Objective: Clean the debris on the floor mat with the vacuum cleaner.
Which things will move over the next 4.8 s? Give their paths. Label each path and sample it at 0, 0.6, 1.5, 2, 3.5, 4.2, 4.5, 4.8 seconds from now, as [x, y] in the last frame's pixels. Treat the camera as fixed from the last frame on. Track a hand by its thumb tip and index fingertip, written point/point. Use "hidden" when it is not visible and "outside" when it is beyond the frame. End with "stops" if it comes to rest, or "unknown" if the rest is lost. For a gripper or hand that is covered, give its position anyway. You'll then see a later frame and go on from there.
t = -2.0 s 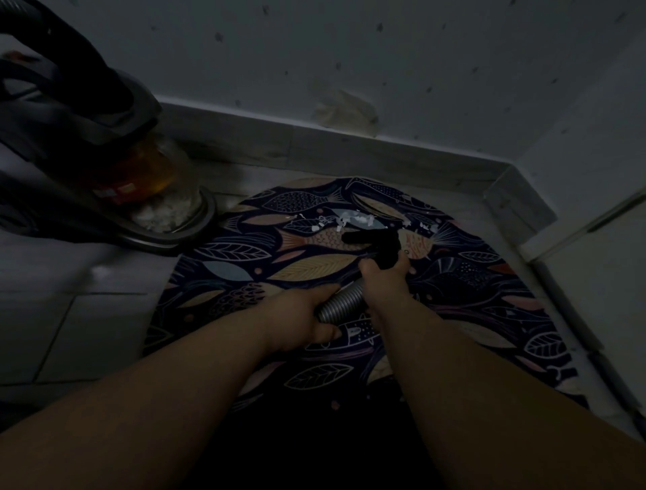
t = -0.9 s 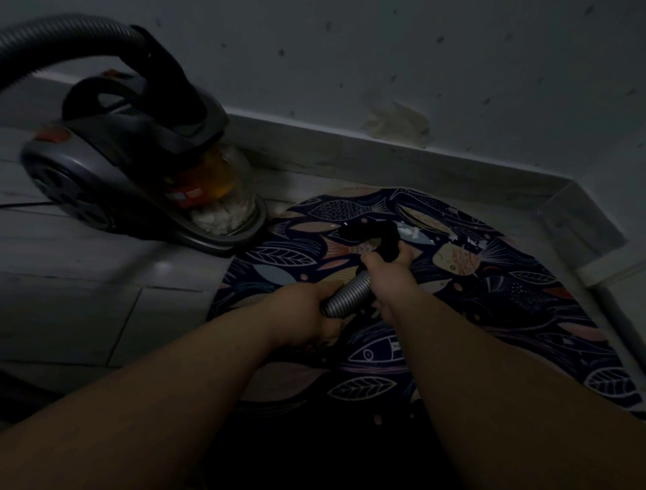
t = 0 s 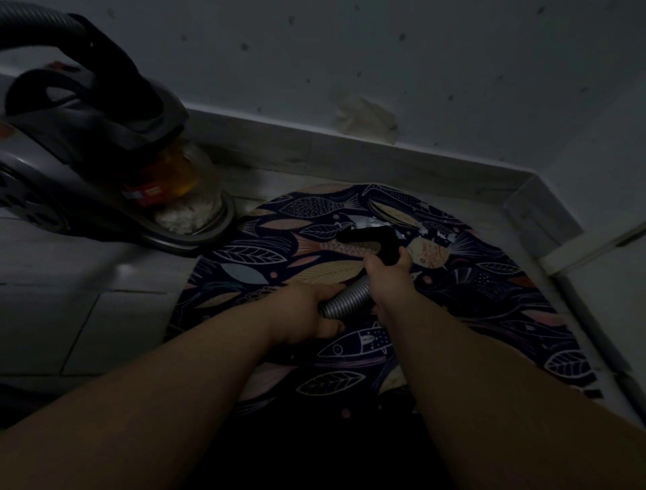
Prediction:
grey ribbed vacuum hose with black nozzle: [357, 292] [385, 291] [342, 276] [383, 252] [512, 303] [502, 287] [497, 282] [494, 281]
left hand: [346, 326]/[351, 281] [378, 320]/[377, 277] [328, 307]/[332, 261] [349, 305]/[372, 233] [509, 337]/[505, 297] [501, 316]/[493, 291] [501, 307]/[492, 281] [498, 307]/[487, 286]
right hand: [369, 259]/[401, 249] [394, 260]/[426, 250] [346, 237]/[380, 230] [408, 192]/[473, 185] [522, 270]/[545, 268] [513, 256]/[531, 255] [509, 251]/[525, 250] [503, 248]/[519, 246]

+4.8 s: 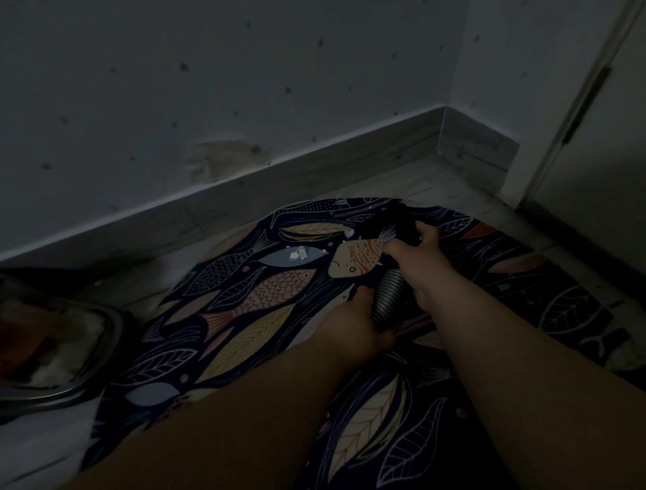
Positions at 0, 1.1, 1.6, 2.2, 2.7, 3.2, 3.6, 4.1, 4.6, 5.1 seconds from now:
grey ribbed vacuum hose with black nozzle: [390, 286] [387, 293] [394, 256] [375, 262] [343, 288] [321, 295] [365, 302] [329, 312] [302, 331] [225, 346]
left hand: [394, 325]/[381, 297] [386, 334]/[368, 300] [392, 290]/[382, 257] [380, 302]/[365, 267] [350, 326]/[335, 286] [331, 335]/[318, 298] [370, 352]/[354, 316] [324, 361]/[317, 316] [287, 383]/[287, 328] [202, 404]/[207, 342]
right hand: [383, 240]/[415, 220] [387, 245]/[419, 228] [397, 217]/[429, 202] [366, 222]/[395, 203] [331, 244]/[362, 220] [310, 250]/[343, 227] [353, 255]/[383, 230] [320, 265]/[354, 241] [302, 281]/[341, 254] [215, 302]/[263, 271]

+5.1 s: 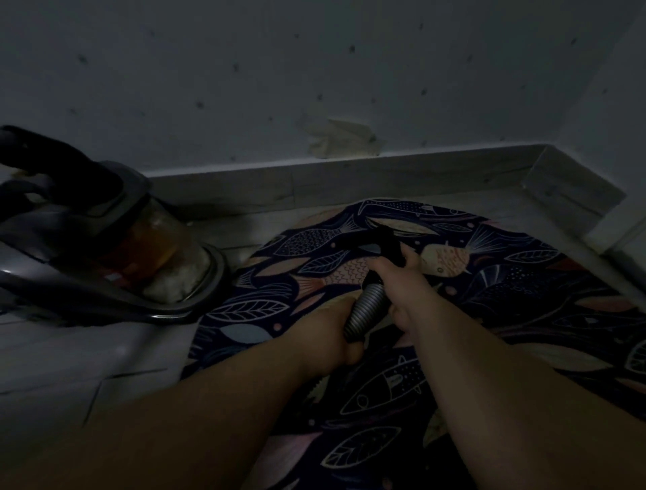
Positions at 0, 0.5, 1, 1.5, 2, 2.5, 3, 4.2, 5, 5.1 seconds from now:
grey ribbed vacuum hose with black nozzle: [370, 299] [340, 290] [322, 272] [256, 266] [210, 254] [242, 252] [344, 243] [499, 264] [540, 289] [529, 290]
left hand: [363, 340]/[364, 290] [335, 328]/[333, 284] [322, 304]/[314, 264] [259, 294]/[247, 260] [213, 275]/[203, 248] [240, 270]/[231, 240] [349, 269]/[332, 236] [507, 283]/[489, 249] [550, 317]/[528, 274] [541, 318]/[516, 273]
right hand: [366, 259]/[398, 245] [338, 252]/[368, 238] [318, 234]/[349, 227] [251, 238]/[281, 224] [210, 229]/[235, 215] [241, 229]/[262, 213] [337, 222]/[359, 213] [495, 236]/[526, 234] [549, 257]/[587, 259] [536, 256]/[570, 256]

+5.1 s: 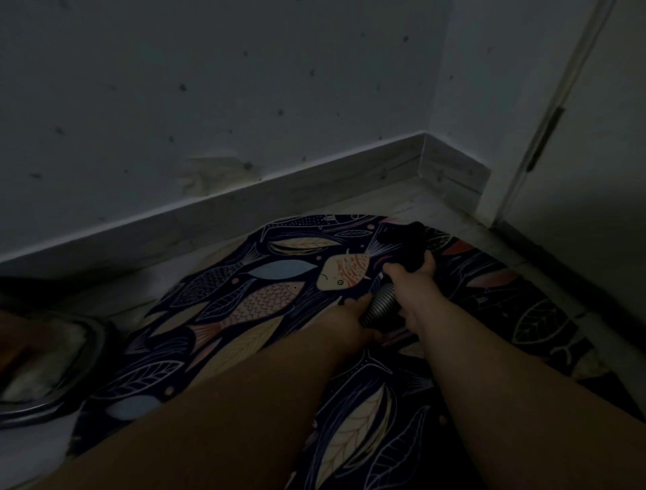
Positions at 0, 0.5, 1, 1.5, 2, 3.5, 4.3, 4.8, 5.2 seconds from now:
grey ribbed vacuum hose with black nozzle: [384, 298] [296, 311] [186, 358] [170, 368] [287, 335] [482, 332] [372, 281] [264, 295] [191, 335]
left hand: [383, 332]/[366, 285] [292, 351]/[283, 303] [175, 404]/[164, 349] [154, 418]/[145, 362] [276, 384]/[269, 325] [477, 364]/[472, 311] [371, 305]/[361, 268] [259, 320]/[253, 283] [172, 375]/[174, 318]
right hand: [387, 261]/[426, 251] [292, 273]/[328, 258] [177, 319]/[218, 286] [159, 329]/[201, 296] [273, 291]/[311, 270] [500, 288]/[548, 286] [378, 245]/[413, 235] [263, 259]/[295, 242] [189, 292]/[235, 270]

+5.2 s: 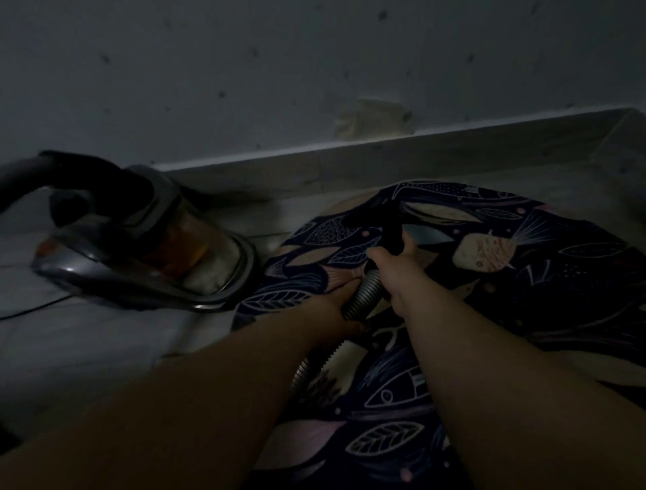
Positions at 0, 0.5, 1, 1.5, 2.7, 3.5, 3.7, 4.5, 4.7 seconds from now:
grey ribbed vacuum hose with black nozzle: [368, 287] [284, 351] [441, 388] outside outside [388, 465] [314, 477] outside outside
left hand: [368, 323]/[361, 269] [250, 420]/[275, 334] [438, 457]/[439, 364] outside outside outside/[372, 432] outside/[304, 453] outside outside
right hand: [367, 245]/[402, 231] [281, 307]/[330, 284] [442, 329]/[477, 307] outside outside [392, 394]/[446, 362] [313, 409]/[373, 368] [288, 467]/[341, 401] [350, 469]/[397, 406]

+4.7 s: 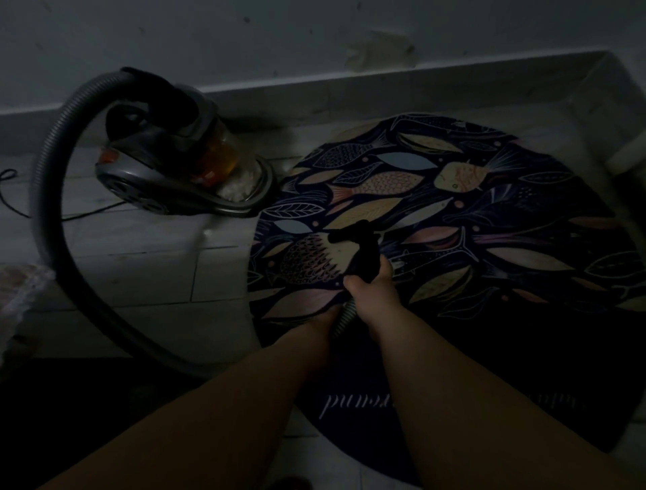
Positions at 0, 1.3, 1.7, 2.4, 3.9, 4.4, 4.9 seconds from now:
grey ribbed vacuum hose with black nozzle: [347, 315] outside [545, 411] [327, 372] outside outside outside
left hand: [340, 351]/[340, 295] outside/[641, 424] [535, 451]/[515, 409] [320, 419]/[306, 391] outside outside outside
right hand: [349, 275]/[379, 252] outside [569, 367]/[625, 367] [327, 330]/[367, 300] [612, 472]/outside outside outside

